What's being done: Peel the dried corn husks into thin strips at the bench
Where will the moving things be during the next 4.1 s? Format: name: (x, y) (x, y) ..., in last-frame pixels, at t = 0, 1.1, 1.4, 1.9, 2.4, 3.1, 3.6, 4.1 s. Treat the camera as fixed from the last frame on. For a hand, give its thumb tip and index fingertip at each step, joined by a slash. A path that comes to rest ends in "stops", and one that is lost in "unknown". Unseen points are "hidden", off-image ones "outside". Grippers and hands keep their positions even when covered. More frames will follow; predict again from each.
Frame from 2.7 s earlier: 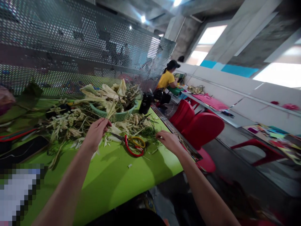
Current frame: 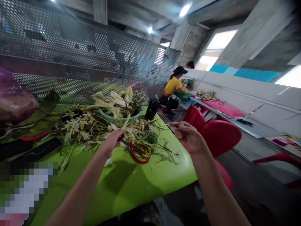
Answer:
pale dried corn husk: (125, 124) (125, 121) (127, 125) (121, 128) (124, 130) (129, 122) (123, 130) (125, 128)
right hand: (180, 126)/(182, 130) (126, 132)/(125, 128) (128, 134)/(125, 129) (129, 132)/(126, 131) (132, 133)/(133, 135) (130, 135)/(130, 136) (128, 136)/(125, 138) (131, 132)/(129, 135)

